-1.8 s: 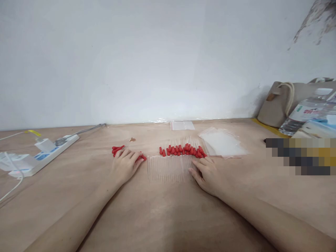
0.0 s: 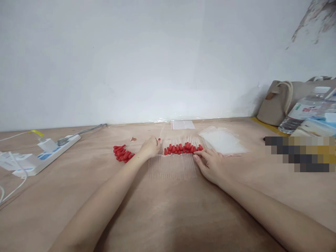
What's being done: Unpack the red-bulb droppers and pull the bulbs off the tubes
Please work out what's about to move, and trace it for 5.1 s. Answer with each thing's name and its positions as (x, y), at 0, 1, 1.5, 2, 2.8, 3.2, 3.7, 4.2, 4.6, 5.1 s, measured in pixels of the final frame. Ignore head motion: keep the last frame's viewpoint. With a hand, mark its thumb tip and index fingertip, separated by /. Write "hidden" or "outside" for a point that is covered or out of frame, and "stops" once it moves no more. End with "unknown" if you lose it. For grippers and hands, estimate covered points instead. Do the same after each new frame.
red rubber bulb: (159, 140) (170, 176) (169, 179) (129, 140) (128, 149) hidden hidden hidden hidden hidden
clear dropper tube: (162, 130) (175, 177) (177, 180) (194, 157) (189, 165) hidden hidden hidden hidden hidden
red rubber bulb: (166, 151) (166, 151) (166, 151) (166, 151) (166, 151) (166, 151) (158, 137) (168, 169) (170, 173) (170, 174)
clear dropper tube: hidden hidden hidden hidden hidden hidden (163, 130) (179, 168) (176, 174) (179, 175)
left hand: (160, 141)/(158, 145) (170, 175)/(169, 176) (168, 177)/(165, 184) (131, 141)/(132, 136) (136, 147)/(132, 151) (163, 148)/(159, 153) (159, 139)/(157, 144) (165, 171)/(169, 166) (168, 172)/(167, 177) (170, 168)/(163, 182)
right hand: (197, 156)/(194, 155) (177, 176)/(178, 177) (185, 177)/(181, 179) (200, 160)/(195, 159) (188, 165)/(188, 161) (193, 160)/(191, 159) (193, 159)/(193, 154) (180, 169)/(176, 167) (177, 175)/(179, 178) (183, 174)/(184, 176)

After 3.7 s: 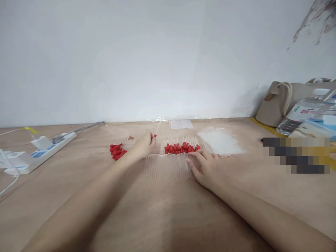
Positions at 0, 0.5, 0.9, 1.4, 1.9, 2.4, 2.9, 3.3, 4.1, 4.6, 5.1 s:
red rubber bulb: (154, 137) (163, 169) (165, 174) (166, 175) (137, 151) (116, 147) (116, 148) hidden hidden hidden hidden
clear dropper tube: (160, 130) (176, 169) (172, 174) (175, 176) (189, 157) (195, 162) (189, 165) hidden hidden hidden hidden
red rubber bulb: hidden hidden hidden (166, 151) (166, 151) (166, 151) (166, 151) (166, 151) (159, 149) (163, 167) (166, 174)
clear dropper tube: hidden hidden hidden hidden hidden hidden hidden hidden (167, 145) (176, 167) (172, 174)
left hand: (156, 139)/(154, 144) (161, 171)/(165, 167) (164, 173)/(163, 178) (166, 169)/(159, 182) (134, 146)/(137, 157) (122, 149)/(118, 150) (125, 149)/(120, 150) (163, 144)/(157, 149) (157, 153)/(155, 154) (161, 170)/(161, 167) (166, 173)/(165, 174)
right hand: (190, 160)/(190, 155) (176, 170)/(173, 167) (173, 176)/(175, 179) (179, 175)/(180, 177) (193, 160)/(189, 157) (199, 159)/(196, 158) (189, 166)/(190, 160) (190, 164)/(188, 161) (190, 160)/(189, 153) (176, 170)/(173, 163) (173, 176)/(173, 175)

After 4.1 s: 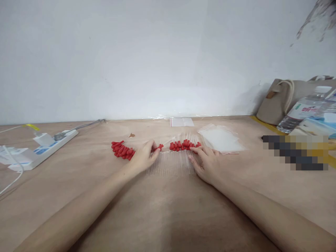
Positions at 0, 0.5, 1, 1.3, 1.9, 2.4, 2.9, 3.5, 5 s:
red rubber bulb: (160, 146) (165, 164) (168, 170) (167, 172) (166, 172) (124, 134) (114, 143) hidden hidden
clear dropper tube: (169, 142) (177, 164) (173, 171) (173, 173) (172, 172) (188, 155) (188, 162) hidden hidden
red rubber bulb: hidden (152, 147) (152, 147) (152, 147) (152, 147) (152, 147) (152, 147) (152, 148) (167, 170)
clear dropper tube: hidden (157, 138) (157, 138) (157, 138) (157, 138) (157, 138) (157, 138) (156, 138) (173, 171)
left hand: (159, 150)/(156, 151) (162, 166)/(163, 163) (168, 169)/(167, 170) (166, 168)/(165, 173) (166, 171)/(163, 174) (121, 136)/(128, 137) (123, 143)/(120, 146) (154, 143)/(148, 148) (167, 170)/(168, 169)
right hand: (192, 156)/(190, 150) (178, 166)/(174, 160) (175, 172)/(174, 172) (177, 171)/(176, 171) (174, 174)/(175, 175) (191, 156)/(186, 151) (191, 161)/(187, 159) (189, 159)/(187, 157) (176, 170)/(177, 173)

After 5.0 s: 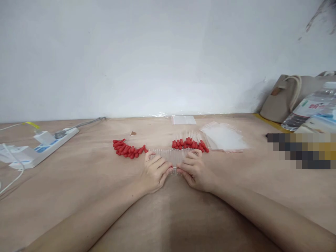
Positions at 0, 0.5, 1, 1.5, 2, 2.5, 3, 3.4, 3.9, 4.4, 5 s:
red rubber bulb: (171, 169) (171, 171) (168, 166) (137, 143) (135, 149) hidden hidden hidden hidden hidden hidden
clear dropper tube: (177, 169) (179, 171) (177, 166) (195, 151) (198, 151) (198, 159) hidden hidden hidden hidden hidden
red rubber bulb: hidden hidden hidden hidden hidden (174, 146) (174, 146) (174, 144) (166, 153) (169, 159) (171, 167)
clear dropper tube: hidden hidden hidden hidden hidden hidden hidden hidden (182, 155) (183, 161) (178, 168)
left hand: (170, 168)/(171, 167) (170, 165)/(165, 177) (170, 165)/(168, 168) (140, 142)/(139, 137) (144, 148)/(140, 149) (142, 153)/(142, 151) (152, 149)/(150, 147) (179, 146)/(171, 146) (161, 154)/(161, 152) (167, 162)/(169, 155) (171, 164)/(167, 172)
right hand: (179, 168)/(180, 171) (183, 169)/(181, 173) (179, 167)/(181, 170) (198, 154)/(193, 150) (202, 152)/(199, 153) (203, 156)/(199, 156) (196, 157)/(194, 155) (197, 155)/(195, 155) (194, 156)/(197, 141) (184, 161)/(183, 162) (182, 167)/(182, 167)

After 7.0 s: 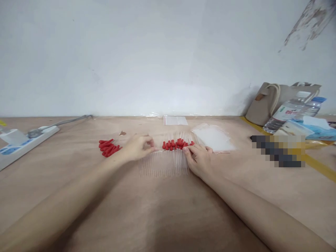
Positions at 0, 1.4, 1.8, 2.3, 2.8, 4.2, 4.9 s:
red rubber bulb: (152, 143) (157, 162) (156, 165) (154, 166) (121, 134) hidden hidden
clear dropper tube: hidden (166, 162) (165, 165) (165, 167) (174, 154) hidden hidden
red rubber bulb: hidden hidden hidden hidden (165, 146) (165, 146) (155, 154)
left hand: (158, 148)/(153, 148) (154, 163)/(158, 157) (156, 165)/(156, 165) (153, 162)/(147, 173) (121, 136)/(125, 134) (160, 144)/(156, 146) (157, 154)/(156, 151)
right hand: (186, 148)/(186, 154) (170, 163)/(169, 166) (166, 165)/(173, 173) (173, 166)/(168, 168) (176, 155)/(171, 154) (192, 142)/(192, 147) (180, 155)/(183, 140)

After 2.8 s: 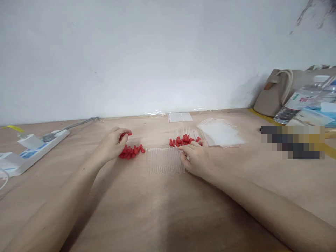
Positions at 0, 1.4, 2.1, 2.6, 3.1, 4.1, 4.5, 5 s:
red rubber bulb: (171, 143) (171, 143) (162, 151) (169, 164) (168, 167) (124, 136) (119, 139) (114, 143)
clear dropper tube: hidden hidden (178, 149) (178, 164) (176, 168) (184, 153) (182, 157) (187, 155)
left hand: (128, 135)/(131, 133) (166, 141)/(162, 143) (164, 151)/(163, 148) (170, 168)/(170, 164) (165, 164)/(162, 174) (129, 138)/(125, 134) unknown
right hand: (183, 151)/(178, 151) (199, 137)/(199, 142) (187, 150)/(189, 136) (178, 165)/(176, 162) (178, 168)/(178, 166) (186, 153)/(182, 152) (174, 167)/(178, 157) (187, 148)/(187, 148)

